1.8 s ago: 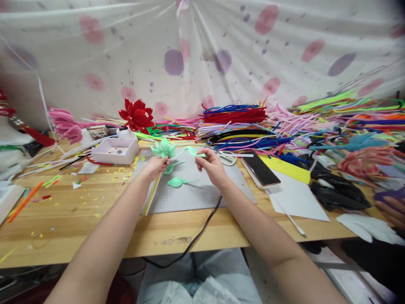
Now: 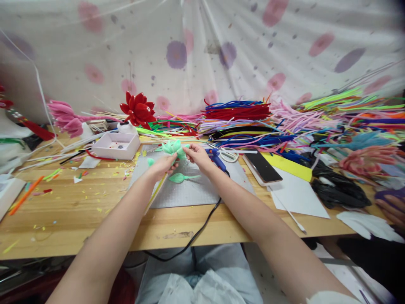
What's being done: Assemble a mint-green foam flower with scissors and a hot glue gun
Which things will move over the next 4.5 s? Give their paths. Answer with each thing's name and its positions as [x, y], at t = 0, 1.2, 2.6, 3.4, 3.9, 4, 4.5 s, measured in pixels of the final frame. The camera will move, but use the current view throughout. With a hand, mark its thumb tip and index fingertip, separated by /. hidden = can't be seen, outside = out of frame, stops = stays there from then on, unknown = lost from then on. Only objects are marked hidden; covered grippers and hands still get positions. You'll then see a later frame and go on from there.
mint-green flower with yellow stem: [170, 149] [172, 151] [176, 150] [174, 150] [177, 143] [177, 142] [179, 135]
left hand: [181, 153]/[180, 161] [174, 157]/[172, 163] [177, 158]/[175, 163] [176, 158]/[176, 164] [182, 152]/[179, 156] [183, 152]/[180, 157] [182, 153]/[184, 154]
right hand: [181, 147]/[187, 151] [181, 160]/[182, 158] [185, 158]/[183, 155] [185, 153]/[187, 148] [177, 148]/[176, 157] [176, 144]/[176, 154] [178, 135]/[171, 145]

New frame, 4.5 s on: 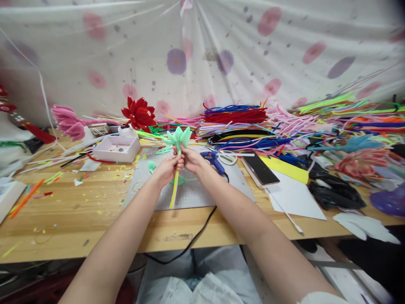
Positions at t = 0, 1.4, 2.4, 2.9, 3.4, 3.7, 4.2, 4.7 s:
mint-green flower with yellow stem: [178, 139] [182, 134] [185, 135] [186, 138] [186, 140] [184, 138] [179, 139] [179, 142]
right hand: [178, 139]/[171, 148] [181, 134]/[173, 144] [186, 135]/[179, 142] [184, 140]/[181, 144] [181, 143]/[178, 148] [180, 144]/[176, 146] [177, 146]/[175, 151] [177, 146]/[175, 151]

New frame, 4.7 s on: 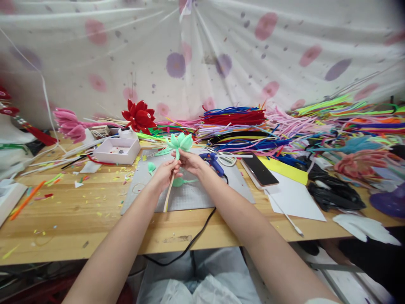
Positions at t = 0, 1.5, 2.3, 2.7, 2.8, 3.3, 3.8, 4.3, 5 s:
mint-green flower with yellow stem: [178, 144] [187, 139] [185, 134] [186, 132] [186, 131] [187, 130] [183, 141] [189, 160] [174, 166]
left hand: [179, 161]/[180, 163] [182, 160]/[183, 165] [183, 153]/[181, 160] [185, 155]/[185, 158] [185, 153]/[185, 156] [185, 154]/[186, 155] [164, 160]/[163, 160] [179, 167]/[179, 162] [163, 167]/[166, 168]
right hand: [177, 148]/[174, 153] [179, 146]/[183, 148] [178, 147]/[179, 149] [178, 148]/[178, 149] [177, 147]/[177, 149] [178, 145]/[179, 150] [186, 169]/[184, 159] [184, 173]/[186, 157] [188, 173]/[189, 160]

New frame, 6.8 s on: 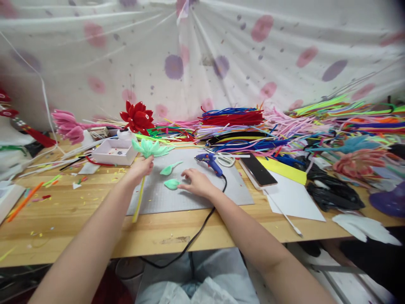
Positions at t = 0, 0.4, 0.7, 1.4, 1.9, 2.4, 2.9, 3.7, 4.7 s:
mint-green flower with yellow stem: [149, 149] [158, 157] [162, 157] [168, 158] stops
mint-green petal: [172, 184] [178, 168] [182, 160] [182, 159] [180, 172] [169, 168] [162, 164] [167, 168] [167, 168]
blue hot glue gun: [208, 160] [208, 160] [208, 160] [208, 160] [208, 160] [208, 160] [204, 162] [196, 165] [197, 164]
left hand: [156, 155]/[152, 161] [162, 164]/[164, 164] [164, 164]/[165, 166] [149, 162]/[148, 162] [181, 169]/[180, 167] [173, 166]/[170, 164] [165, 164]/[163, 161] [169, 167]/[166, 165] [170, 167]/[166, 165]
right hand: [179, 184]/[182, 176] [187, 173]/[186, 177] [187, 169]/[184, 173] [189, 168]/[186, 171] [188, 172]/[188, 178] [194, 173]/[191, 169] unknown

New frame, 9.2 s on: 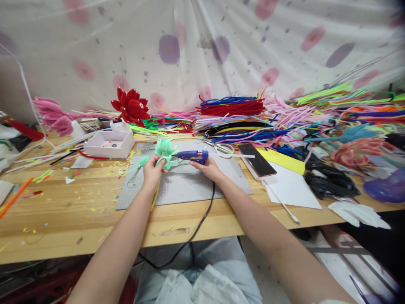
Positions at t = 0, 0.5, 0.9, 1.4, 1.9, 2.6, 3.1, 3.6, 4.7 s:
mint-green flower with yellow stem: [165, 149] [165, 149] [165, 149] [165, 149] [165, 149] [164, 149] [153, 139] [168, 148] [168, 149]
mint-green petal: [164, 160] [164, 160] [164, 161] [160, 155] [161, 143] [194, 140] [190, 129] [180, 144] [177, 149]
blue hot glue gun: [194, 156] [196, 155] [195, 156] [208, 148] [211, 150] stops
left hand: [167, 159]/[164, 157] [166, 159]/[164, 158] [166, 159]/[163, 158] [162, 155]/[157, 152] [164, 142]/[157, 143] [164, 152]/[159, 152] [159, 147]/[157, 149] [163, 145]/[172, 155] [174, 154]/[175, 160]
right hand: [190, 162]/[191, 160] [190, 162]/[191, 159] [191, 162]/[192, 161] [203, 152]/[207, 154] [199, 164]/[205, 163] [196, 143]/[202, 141] [191, 138]/[195, 133] [178, 144]/[180, 145] [173, 147]/[178, 152]

